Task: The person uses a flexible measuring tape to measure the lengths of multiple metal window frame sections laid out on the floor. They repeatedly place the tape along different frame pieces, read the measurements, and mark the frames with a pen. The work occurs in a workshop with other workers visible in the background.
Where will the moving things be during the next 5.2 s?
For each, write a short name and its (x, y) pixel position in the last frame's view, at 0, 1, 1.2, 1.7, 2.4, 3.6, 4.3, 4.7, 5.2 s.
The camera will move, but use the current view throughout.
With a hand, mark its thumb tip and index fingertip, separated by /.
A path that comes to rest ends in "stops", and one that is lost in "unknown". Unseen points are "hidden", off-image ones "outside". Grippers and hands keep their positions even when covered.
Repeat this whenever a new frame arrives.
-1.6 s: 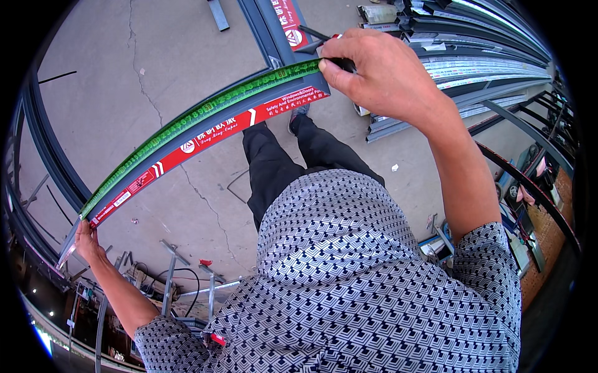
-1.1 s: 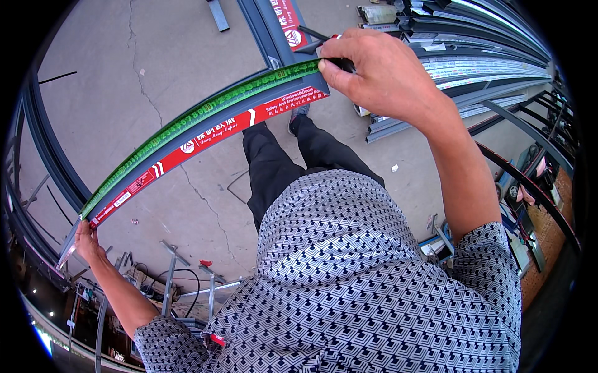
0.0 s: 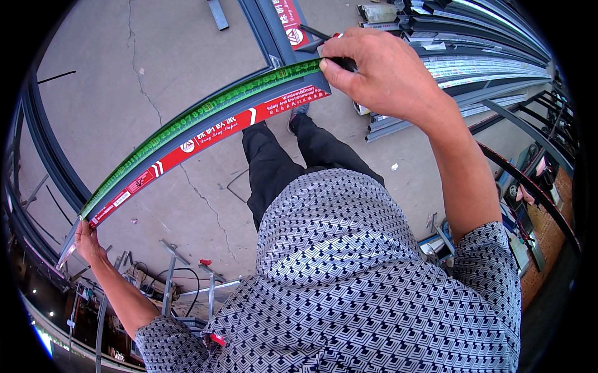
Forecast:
green tape measure with black case: (192, 116) (192, 117) (192, 116) (192, 116) (192, 115) (191, 117) (173, 134) (158, 141) (149, 148)
left hand: (83, 221)/(82, 219) (83, 222)/(82, 219) (83, 221)/(82, 219) (82, 221)/(82, 219) (83, 221)/(82, 220) (83, 221)/(83, 219) (91, 211)/(91, 211) stops
right hand: (331, 65)/(334, 54) (331, 65)/(334, 54) (331, 65)/(333, 54) (332, 64)/(331, 55) (330, 66)/(334, 55) (332, 66)/(332, 56) (350, 62)/(349, 54) (356, 58)/(358, 53) (364, 57)/(365, 52)

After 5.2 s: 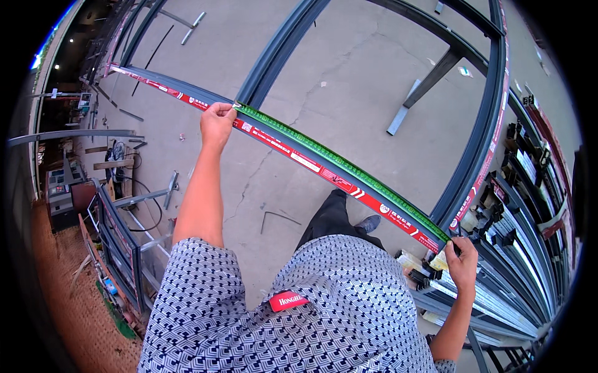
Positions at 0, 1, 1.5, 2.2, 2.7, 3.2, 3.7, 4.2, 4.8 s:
green tape measure with black case: (344, 165) (358, 176) (357, 175) (351, 172) stops
left hand: (234, 109)/(232, 109) (216, 104)/(215, 103) (215, 103)/(214, 102) (210, 101)/(209, 99) (207, 99)/(206, 98) stops
right hand: (450, 244)/(452, 242) (437, 238)/(440, 234) stops

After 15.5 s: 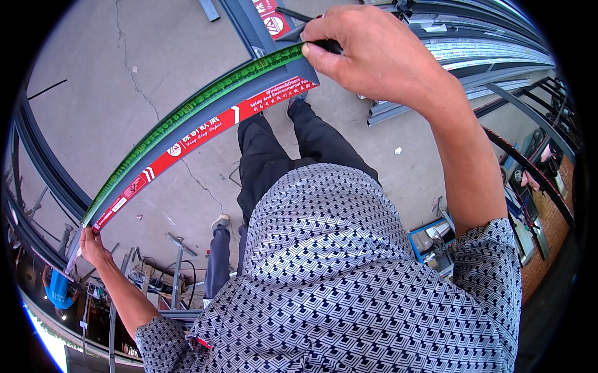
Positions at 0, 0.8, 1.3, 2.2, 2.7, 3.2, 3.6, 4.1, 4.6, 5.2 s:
green tape measure with black case: (173, 119) (173, 120) (174, 122) (154, 139) (143, 147) (137, 156) (135, 162) (130, 174) (135, 179) (146, 181)
right hand: (317, 51)/(329, 54) (316, 51)/(319, 36) (319, 48)/(322, 42) (342, 39)/(348, 37) (350, 37)/(358, 35) (362, 38)/(373, 39) (382, 43)/(394, 47) (399, 49)/(412, 56) (416, 51)/(429, 59) (447, 59)/(450, 65)

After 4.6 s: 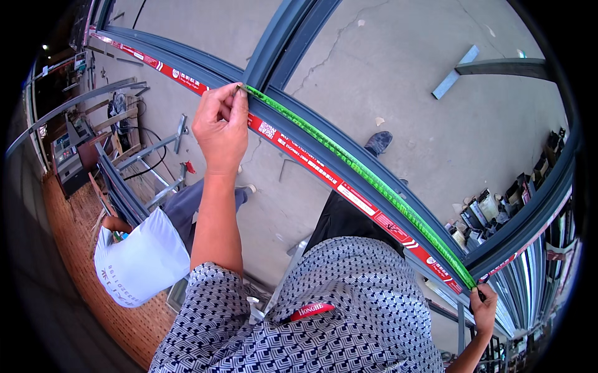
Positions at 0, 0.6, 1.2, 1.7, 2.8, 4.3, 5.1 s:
green tape measure with black case: (372, 179) (358, 176) (357, 175) (359, 176) (369, 178) (401, 186) (389, 184)
left hand: (242, 93)/(239, 86) (245, 97)/(239, 90) (246, 99)/(238, 93) (245, 100)/(239, 94) (230, 90)/(226, 87) (206, 62)/(200, 60) (214, 70)/(211, 70)
right hand: (474, 289)/(473, 295) (475, 299)/(474, 302) (477, 301)/(475, 304) (478, 302)/(476, 303) (475, 290)/(474, 294) (463, 261)/(460, 264) (458, 261)/(457, 259)

